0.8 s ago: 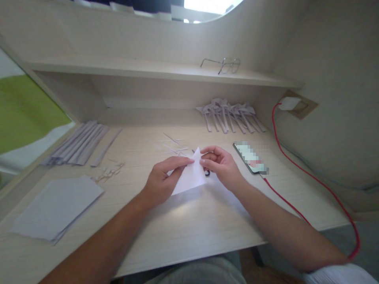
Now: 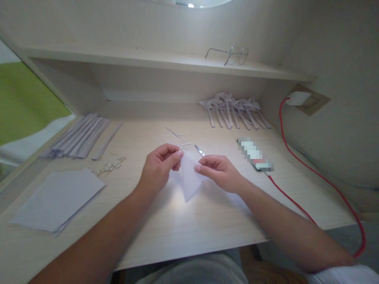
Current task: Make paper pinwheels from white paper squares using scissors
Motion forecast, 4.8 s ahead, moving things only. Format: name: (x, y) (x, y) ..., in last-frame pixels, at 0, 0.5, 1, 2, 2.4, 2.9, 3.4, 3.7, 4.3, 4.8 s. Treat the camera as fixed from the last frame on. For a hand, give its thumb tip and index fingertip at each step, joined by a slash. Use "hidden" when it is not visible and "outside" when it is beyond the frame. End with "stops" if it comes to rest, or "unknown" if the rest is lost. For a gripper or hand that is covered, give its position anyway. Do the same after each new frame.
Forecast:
folded white paper square: (190, 175) (187, 171) (186, 170) (190, 163) (190, 168) (197, 171) (182, 155) (175, 152) (170, 155) (185, 168)
black-handled scissors: (202, 154) (202, 154) (202, 154) (202, 154) (202, 154) (202, 154) (209, 159) (213, 158) (204, 154) (207, 159)
left hand: (185, 153)/(183, 156) (184, 153)/(183, 162) (182, 148)/(181, 160) (178, 166)/(191, 163) (190, 156)/(190, 162) (196, 167)/(191, 178) (182, 153)/(180, 161) (176, 152)/(175, 155) (170, 153)/(171, 158) (190, 171)/(191, 177)
right hand: (195, 168)/(197, 174) (197, 164)/(199, 172) (197, 165)/(199, 169) (204, 159)/(204, 158) (200, 164)/(201, 163) (200, 158)/(201, 163) (214, 164)/(217, 166) (217, 161)/(220, 165) (199, 168)/(206, 167) (193, 177)/(202, 172)

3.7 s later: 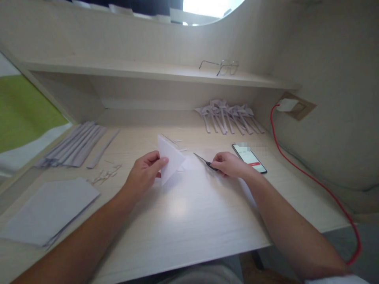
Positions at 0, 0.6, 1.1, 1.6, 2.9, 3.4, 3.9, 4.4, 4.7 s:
folded white paper square: (170, 159) (165, 163) (179, 175) (156, 156) (161, 158) (159, 161) (160, 164) (167, 168) (166, 170)
black-handled scissors: (208, 164) (197, 161) (200, 166) (186, 177) (186, 181) stops
left hand: (171, 160)/(170, 162) (165, 161)/(166, 165) (184, 178)/(186, 184) (165, 161)/(165, 168) (167, 167)/(164, 176) (165, 164)/(163, 178) (166, 163)/(164, 178) (171, 169)/(169, 183) (168, 164)/(169, 182)
right hand: (212, 167)/(215, 171) (193, 175)/(200, 174) (187, 184)/(196, 179) (182, 191)/(188, 190) (182, 197)/(188, 195) (181, 197)/(193, 196) (182, 196)/(195, 197) stops

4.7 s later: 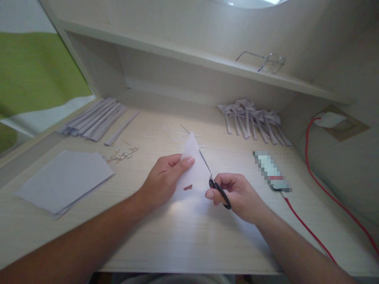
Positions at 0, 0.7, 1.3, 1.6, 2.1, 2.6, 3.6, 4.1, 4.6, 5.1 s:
folded white paper square: (192, 165) (199, 171) (201, 175) (201, 176) (201, 178) (197, 184) (196, 186) (200, 181) (211, 171) (207, 181)
black-handled scissors: (213, 181) (216, 180) (217, 180) (217, 181) (217, 181) (215, 181) (214, 181) (222, 168) (235, 163) (229, 170)
left hand: (196, 159)/(193, 178) (203, 166)/(199, 182) (205, 171)/(200, 186) (205, 170)/(199, 186) (208, 175)/(201, 190) (207, 174)/(199, 190) (207, 170)/(197, 186) (207, 170)/(200, 184) (199, 178)/(217, 174) (205, 170)/(205, 168)
right hand: (203, 194)/(216, 201) (204, 194)/(214, 199) (205, 195)/(214, 197) (205, 195)/(215, 196) (207, 193)/(212, 193) (204, 196)/(212, 194) (202, 192)/(214, 199) (211, 175)/(217, 182) (223, 169)/(222, 177) (215, 185)/(221, 187)

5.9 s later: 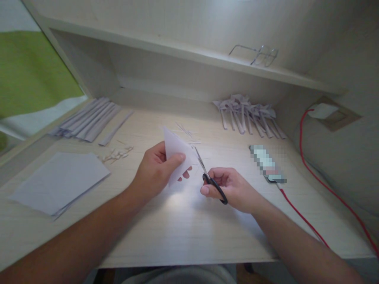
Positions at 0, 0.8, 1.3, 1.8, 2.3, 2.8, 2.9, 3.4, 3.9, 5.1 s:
folded white paper square: (177, 153) (180, 147) (179, 148) (180, 149) (189, 159) (206, 172) (207, 170) (207, 161) (205, 176) (201, 187)
black-handled scissors: (207, 176) (207, 176) (206, 175) (211, 169) (223, 163) stops
left hand: (190, 156)/(186, 157) (192, 158)/(186, 164) (192, 159)/(186, 167) (191, 158)/(186, 165) (193, 165)/(190, 169) (204, 182)/(201, 166) (201, 183)/(200, 159) (197, 167)/(194, 167) (196, 171)/(195, 166) (197, 178)/(201, 175)
right hand: (199, 192)/(208, 191) (198, 194)/(209, 191) (198, 191)/(212, 192) (201, 179)/(211, 185) (228, 167)/(234, 167) (215, 164)/(217, 146) (219, 161)/(219, 146) (222, 156)/(217, 147) (213, 176)/(210, 152) (211, 178)/(207, 156)

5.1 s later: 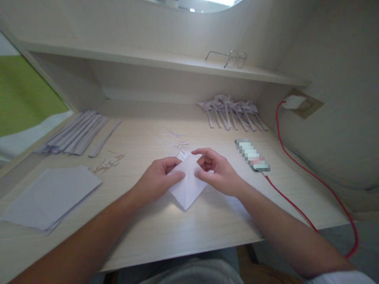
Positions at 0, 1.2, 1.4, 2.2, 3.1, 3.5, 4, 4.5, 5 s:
folded white paper square: (188, 183) (194, 226) (195, 219) (190, 212) (185, 214) stops
left hand: (184, 175)/(188, 172) (182, 234)/(187, 224) (189, 252)/(191, 230) (177, 221)/(177, 227) (175, 219)/(179, 217) (175, 218)/(179, 218) (176, 219)/(178, 217) (170, 235)/(176, 227) (168, 240)/(176, 230)
right hand: (197, 173)/(192, 154) (211, 236)/(199, 228) (212, 233)/(203, 228) (194, 200)/(197, 206) (190, 201)/(194, 204) stops

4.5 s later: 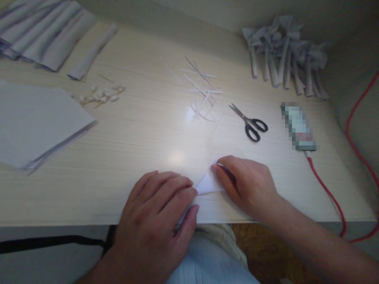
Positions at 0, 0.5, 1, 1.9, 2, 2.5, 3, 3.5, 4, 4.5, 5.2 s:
folded white paper square: (208, 183) (208, 183) (208, 183) (210, 181) (209, 181) (211, 180) (212, 180) (222, 176) (220, 176) (225, 174) (223, 170)
left hand: (191, 202)/(200, 197) (186, 206)/(199, 199) (189, 205)/(201, 198) (206, 215)/(213, 195) (206, 214)/(213, 195) (206, 214)/(213, 195) (207, 214)/(216, 197) (198, 212)/(209, 200) (199, 213)/(214, 202) (215, 207)/(221, 186) (207, 184)/(209, 172)
right hand: (215, 168)/(218, 170) (215, 169)/(218, 170) (215, 168)/(217, 170) (214, 167)/(219, 169) (215, 167)/(219, 168) (219, 164)/(224, 167) (220, 164)/(223, 166) (227, 166)/(229, 158) (208, 237)/(223, 182) (226, 225)/(238, 180) (241, 178)/(241, 166)

